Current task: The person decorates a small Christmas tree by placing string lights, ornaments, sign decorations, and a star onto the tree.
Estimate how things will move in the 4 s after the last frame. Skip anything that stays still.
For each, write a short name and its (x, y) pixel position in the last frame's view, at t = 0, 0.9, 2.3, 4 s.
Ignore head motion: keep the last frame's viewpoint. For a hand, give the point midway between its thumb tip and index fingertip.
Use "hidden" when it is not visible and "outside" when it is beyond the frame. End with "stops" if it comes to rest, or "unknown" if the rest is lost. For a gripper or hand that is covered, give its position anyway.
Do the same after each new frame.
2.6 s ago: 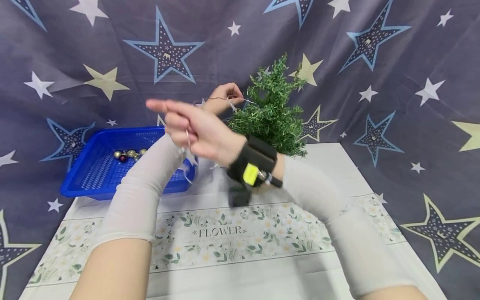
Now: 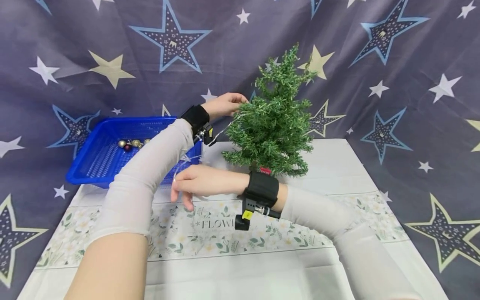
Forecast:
white string lights: (214, 140) (240, 166) (281, 159) (262, 150)
left hand: (236, 106) (229, 171) (243, 161) (233, 124)
right hand: (167, 194) (241, 182) (355, 149) (285, 44)

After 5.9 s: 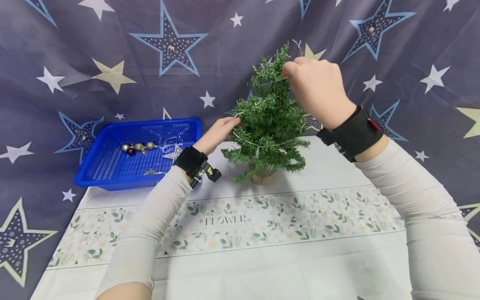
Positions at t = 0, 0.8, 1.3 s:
right hand: (282, 74) (291, 66) (283, 55)

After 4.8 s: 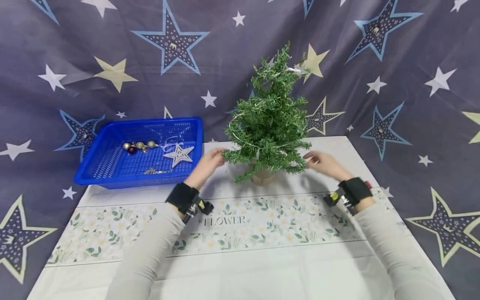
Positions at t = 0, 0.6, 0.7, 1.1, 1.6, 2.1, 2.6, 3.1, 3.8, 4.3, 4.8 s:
left hand: (215, 149) (239, 172) (243, 172) (253, 177) (251, 172) (251, 174) (249, 173) (178, 160) (122, 128) (138, 141) (147, 145)

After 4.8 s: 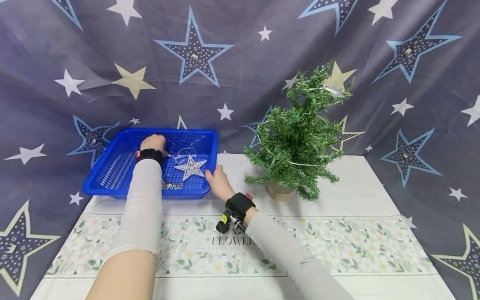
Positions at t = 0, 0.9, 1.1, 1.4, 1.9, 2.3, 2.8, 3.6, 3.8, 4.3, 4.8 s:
gold ball ornament: (160, 151) (159, 147) (159, 133) (176, 125) (236, 168) (253, 185) (260, 194) (268, 210) (269, 214) (264, 158) (266, 126)
left hand: (157, 151) (154, 147) (154, 134) (170, 124) (226, 163) (243, 178) (249, 187) (256, 199) (256, 193) (248, 141) (254, 105)
right hand: (200, 169) (200, 169) (200, 170) (210, 185) (253, 185) (252, 193) (254, 199) (256, 195) (257, 190) (256, 141) (258, 102)

